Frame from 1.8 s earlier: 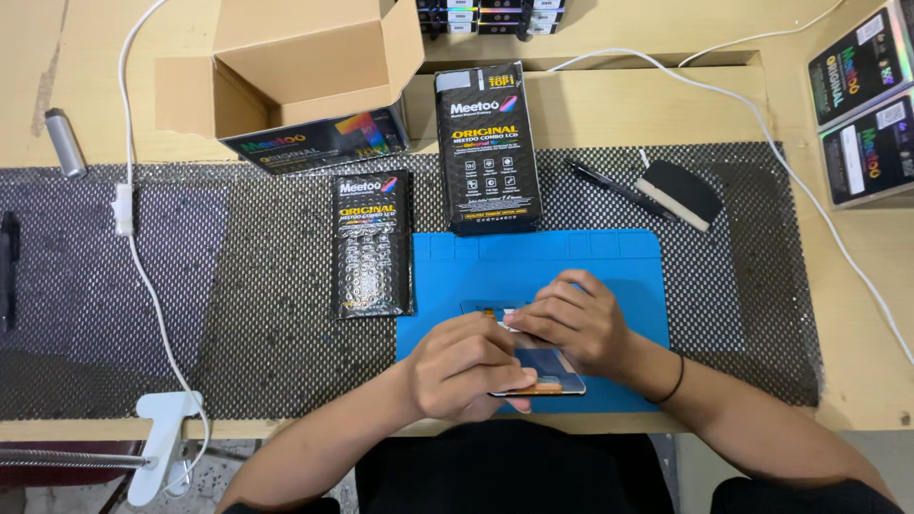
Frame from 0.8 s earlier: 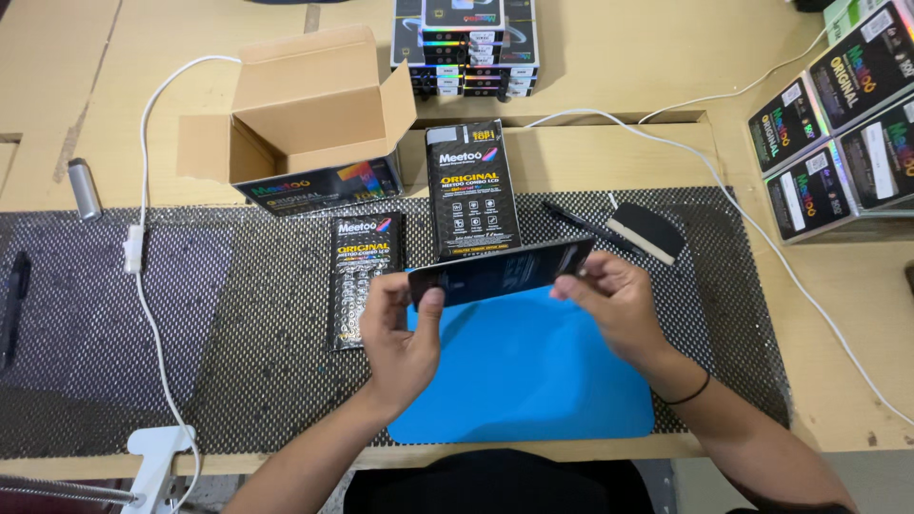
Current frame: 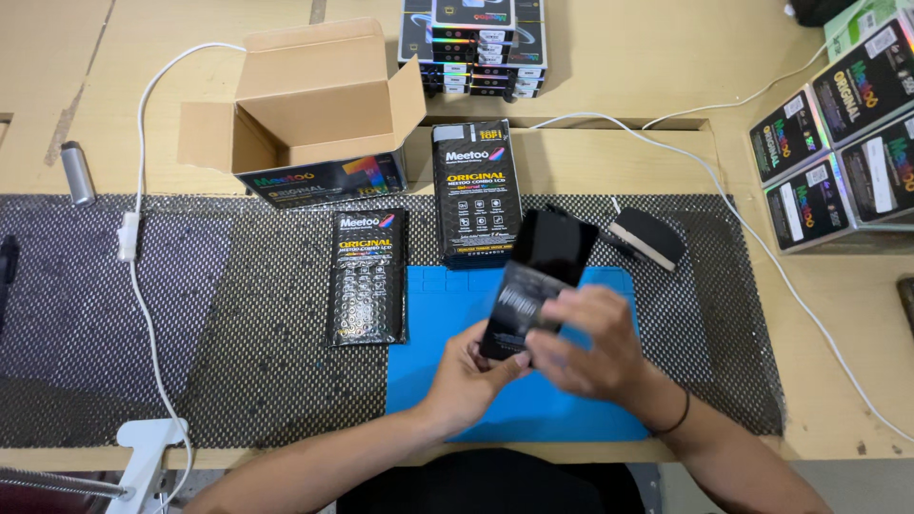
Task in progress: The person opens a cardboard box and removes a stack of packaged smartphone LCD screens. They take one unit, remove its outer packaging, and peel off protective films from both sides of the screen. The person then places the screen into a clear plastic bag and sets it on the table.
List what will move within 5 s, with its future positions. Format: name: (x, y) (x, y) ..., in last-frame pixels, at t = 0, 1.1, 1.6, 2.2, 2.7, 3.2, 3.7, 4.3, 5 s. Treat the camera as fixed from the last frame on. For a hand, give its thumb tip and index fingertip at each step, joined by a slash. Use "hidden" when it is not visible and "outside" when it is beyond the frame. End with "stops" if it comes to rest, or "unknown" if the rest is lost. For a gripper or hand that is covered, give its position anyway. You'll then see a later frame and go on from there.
smartphone LCD screen: (540, 283) (503, 259) (509, 260) (503, 263) (482, 228) (473, 224) (482, 230) (508, 249) (511, 254)
clear printed protective film: (526, 311) (577, 347) (577, 348) (555, 358) (503, 375) (431, 397) (522, 296) (514, 264) (511, 254)
left hand: (533, 368)/(531, 338) (504, 359)/(483, 301) (504, 357)/(490, 309) (506, 357)/(485, 302) (480, 327)/(469, 269) (476, 339)/(445, 264) (489, 336)/(451, 262) (506, 348)/(478, 272) (502, 345)/(480, 274)
right hand: (543, 335)/(549, 337) (674, 315)/(669, 317) (668, 317)/(662, 318) (639, 354)/(635, 347) unknown

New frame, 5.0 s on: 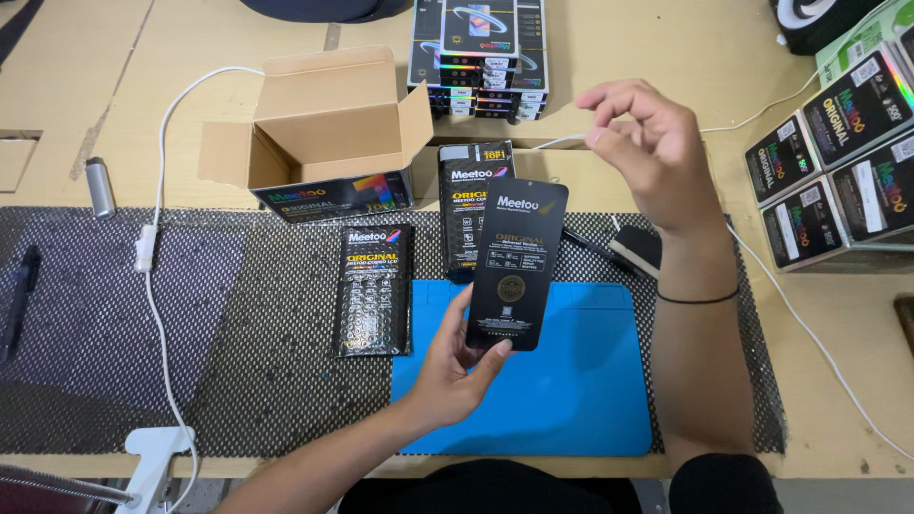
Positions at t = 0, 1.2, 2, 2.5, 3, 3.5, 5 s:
smartphone LCD screen: (516, 266) (511, 255) (523, 264) (546, 314) (504, 300) (526, 286) (538, 283)
left hand: (507, 353)/(486, 285) (479, 343)/(476, 282) (484, 347)/(481, 289) (482, 343)/(529, 318) (489, 358)/(509, 314) (529, 375)/(527, 332) (536, 386)/(543, 384)
right hand: (591, 147)/(594, 156) (578, 268)/(505, 243) (615, 245)/(570, 171) (592, 314)/(581, 296) (521, 286)/(540, 279) (549, 315)/(538, 323) (555, 322)/(544, 329)

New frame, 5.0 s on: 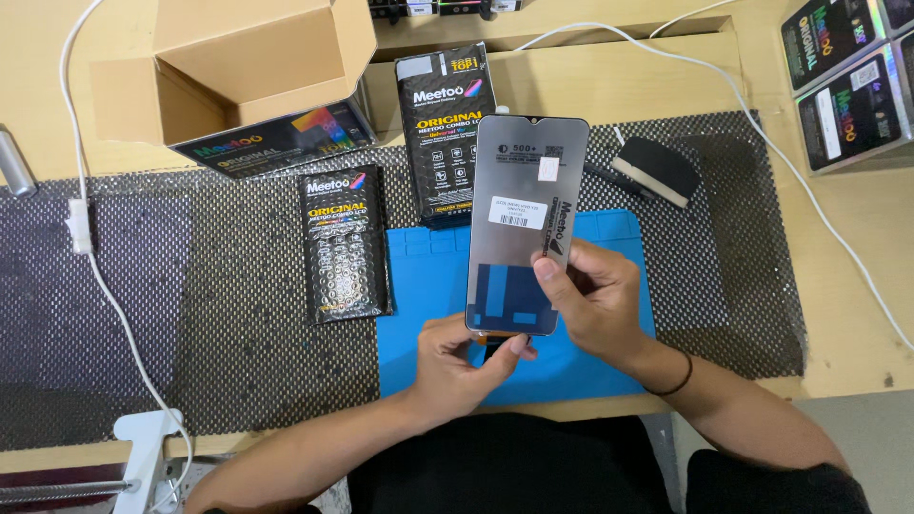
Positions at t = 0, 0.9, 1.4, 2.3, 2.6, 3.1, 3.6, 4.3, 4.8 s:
smartphone LCD screen: (523, 226) (588, 166) (598, 143) (554, 172) (551, 174) (546, 177) (504, 262) (481, 331) (412, 297)
left hand: (526, 348)/(535, 343) (531, 368)/(540, 316) (543, 402)/(549, 371) (541, 463)/(540, 438) (539, 465)/(536, 437) (543, 464)/(536, 422) (516, 355)/(521, 373) (503, 394)/(493, 363) (380, 340)/(399, 298)
right hand: (545, 271)/(534, 278) (611, 217)/(598, 247) (623, 185)/(602, 194) (576, 208)/(563, 230) (575, 209)/(566, 238) (568, 213)/(568, 250) (524, 268)/(513, 275) (500, 312)/(502, 371) (504, 332)/(538, 320)

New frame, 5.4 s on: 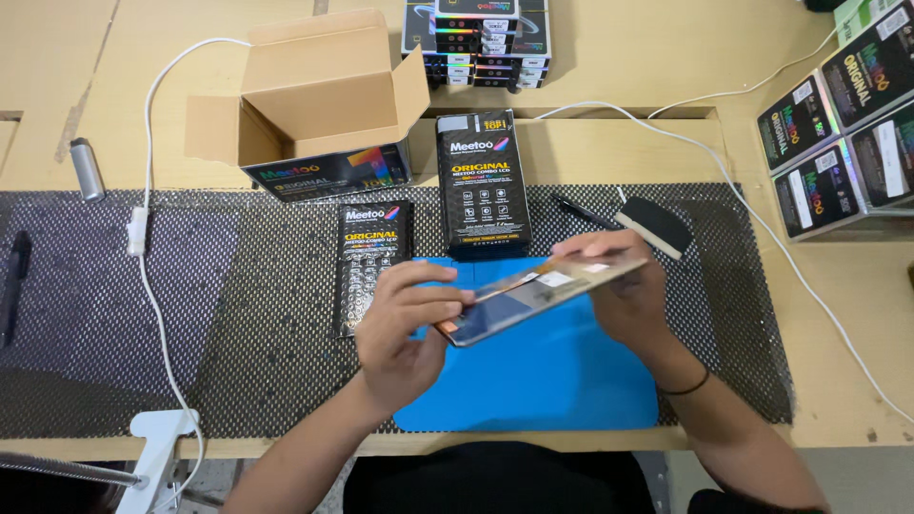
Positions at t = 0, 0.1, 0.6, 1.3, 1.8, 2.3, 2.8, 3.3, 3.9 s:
smartphone LCD screen: (540, 296) (559, 296) (544, 297) (547, 297) (561, 334) (525, 360) (526, 362) (523, 362) (485, 310)
left hand: (459, 323)/(453, 320) (476, 329)/(479, 320) (452, 310)/(475, 302) (451, 298)/(476, 300) (484, 319)/(520, 306) (517, 329)/(530, 325) (521, 346)/(536, 333) (536, 366)/(543, 356) (492, 324)/(484, 314)
right hand: (566, 272)/(575, 269) (614, 280)/(622, 264) (582, 317)/(620, 285) (597, 320)/(627, 289) (606, 343)/(606, 340) (548, 392)/(545, 384) (544, 392)/(543, 386) (535, 386)/(529, 379) (526, 310)/(530, 305)

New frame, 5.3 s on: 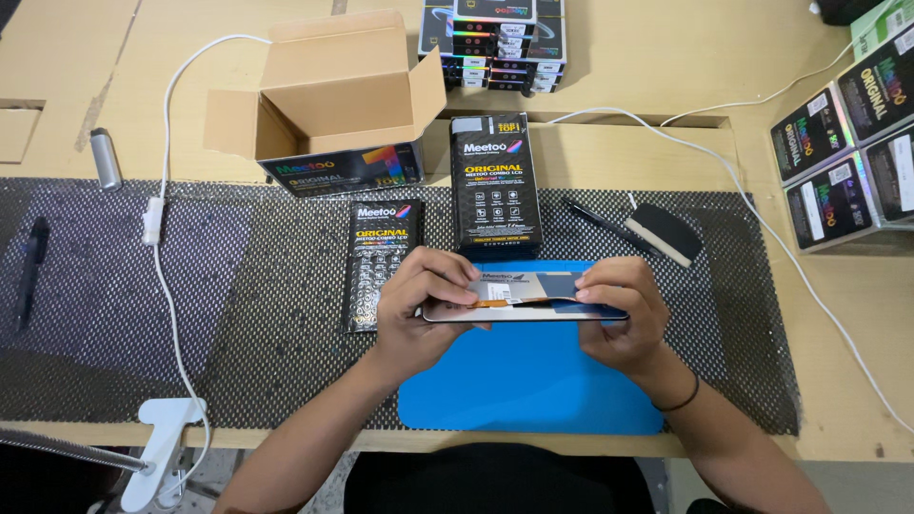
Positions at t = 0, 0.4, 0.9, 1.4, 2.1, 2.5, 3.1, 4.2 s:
smartphone LCD screen: (524, 297) (517, 290) (513, 306) (518, 361) (512, 349) stops
clear printed protective film: hidden hidden hidden hidden hidden (510, 351) (515, 356) (564, 422)
left hand: (498, 319)/(476, 305) (492, 310)/(476, 308) (510, 335)/(510, 346) (537, 394)/(533, 364) (522, 370)/(527, 357) (509, 314)/(507, 280) (508, 335)/(492, 294) (496, 482)/(510, 422)
right hand: (579, 296)/(578, 306) (562, 288)/(567, 294) (539, 302)/(534, 302) (529, 340)/(525, 344) (512, 360)/(513, 346) (544, 302)/(539, 266) (534, 300)/(533, 294) (630, 444)/(628, 435)

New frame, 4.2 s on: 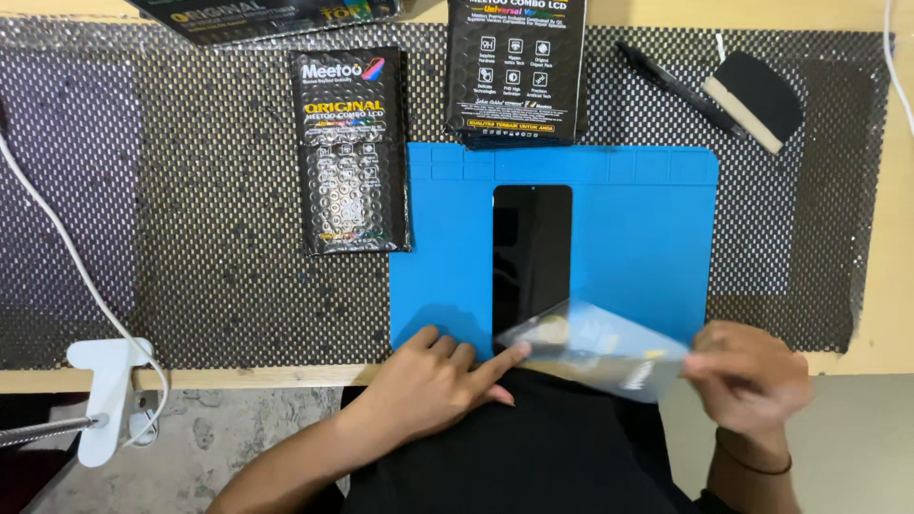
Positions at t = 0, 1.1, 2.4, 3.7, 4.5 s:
clear printed protective film: (593, 350) (626, 350) (618, 341) (533, 361) (490, 390)
left hand: (508, 408)/(526, 349) (456, 385)/(534, 362) (491, 388)/(537, 374) (512, 384)/(458, 397) (457, 382)/(440, 409)
right hand: (672, 378)/(675, 373) (734, 355)/(729, 348) (710, 342)/(703, 338) (518, 440)/(521, 435) (428, 493)/(450, 486)

